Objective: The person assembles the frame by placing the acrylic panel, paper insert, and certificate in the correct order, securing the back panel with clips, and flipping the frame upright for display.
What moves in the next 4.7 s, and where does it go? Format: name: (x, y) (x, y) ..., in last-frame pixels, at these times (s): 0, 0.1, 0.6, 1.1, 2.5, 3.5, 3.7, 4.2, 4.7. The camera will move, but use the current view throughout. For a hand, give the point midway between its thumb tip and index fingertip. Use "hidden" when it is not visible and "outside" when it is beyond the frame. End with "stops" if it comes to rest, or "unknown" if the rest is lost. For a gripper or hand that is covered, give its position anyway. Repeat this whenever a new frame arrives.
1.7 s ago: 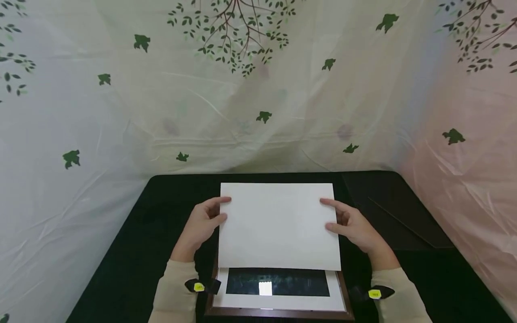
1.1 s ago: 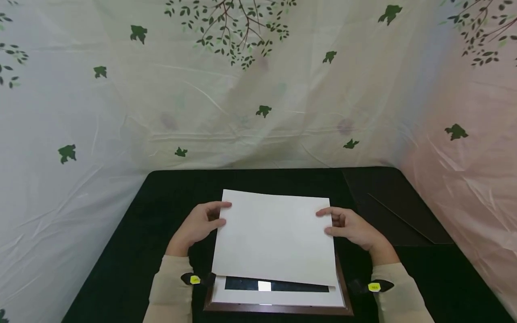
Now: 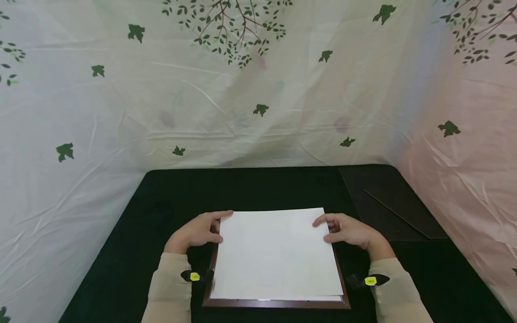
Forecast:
white paper sheet: (275, 251) (275, 251) (275, 254) (275, 254) (275, 256) (274, 255) (273, 246) (259, 224) (257, 222)
brown wooden picture frame: (275, 257) (275, 257) (275, 257) (275, 257) (275, 257) (275, 257) (273, 247) (259, 226) (257, 223)
right hand: (318, 232) (319, 233) (317, 234) (320, 230) (321, 234) (319, 235) (317, 225) (300, 208) (297, 208)

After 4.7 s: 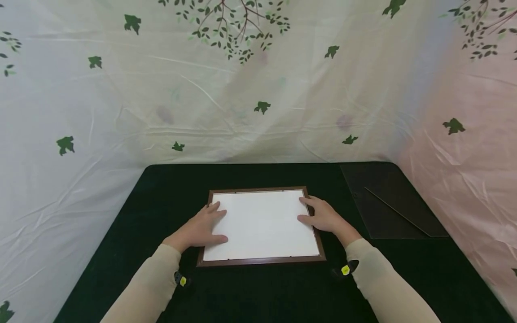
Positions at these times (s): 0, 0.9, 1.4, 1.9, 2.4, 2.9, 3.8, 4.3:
white paper sheet: (260, 223) (253, 249) stops
black back panel with stand: (390, 199) (390, 199) (390, 199) (396, 208) (396, 205) (366, 205) (333, 199) (307, 189)
left hand: (229, 224) (228, 231) (265, 247) (311, 247) (350, 235) (343, 222) (312, 217) (279, 208)
right hand: (299, 207) (317, 231) (389, 212) (393, 208) (393, 203) (369, 201) (340, 200) (324, 196)

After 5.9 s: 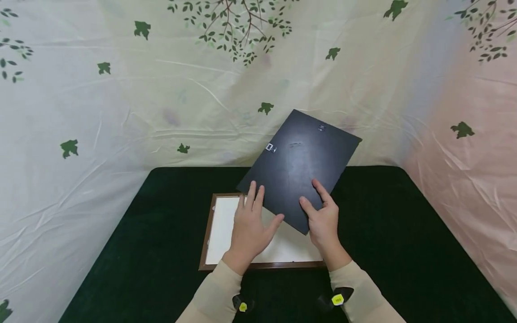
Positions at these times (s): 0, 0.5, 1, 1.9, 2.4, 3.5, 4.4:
black back panel with stand: (300, 169) (290, 170) (288, 173) (284, 198) (285, 196) (269, 209) (263, 219)
left hand: (273, 201) (278, 204) (270, 201) (250, 207) (241, 194) (230, 208) (231, 218)
right hand: (308, 188) (294, 196) (300, 191) (335, 186) (333, 186) (304, 201) (296, 208)

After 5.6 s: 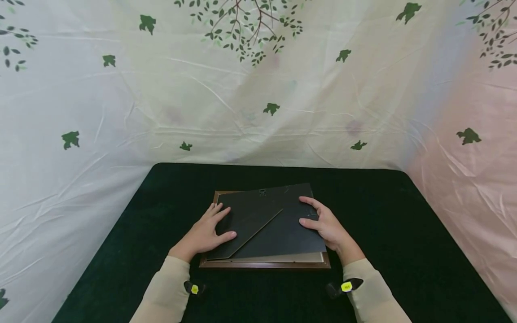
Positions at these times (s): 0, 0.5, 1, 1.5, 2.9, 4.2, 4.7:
black back panel with stand: (265, 221) (265, 229) (264, 231) (263, 229) (262, 235) stops
right hand: (300, 208) (300, 217) (307, 218) (306, 218) (310, 220) (311, 216) (308, 221)

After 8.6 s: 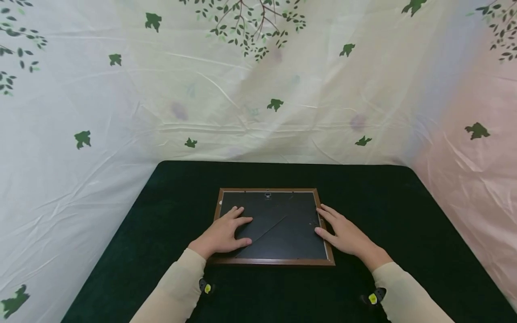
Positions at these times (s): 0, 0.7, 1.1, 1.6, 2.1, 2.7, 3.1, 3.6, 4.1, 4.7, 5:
left hand: (252, 230) (251, 229) (227, 215) (229, 215) (220, 204) (223, 198) stops
right hand: (316, 218) (312, 229) (312, 229) unknown

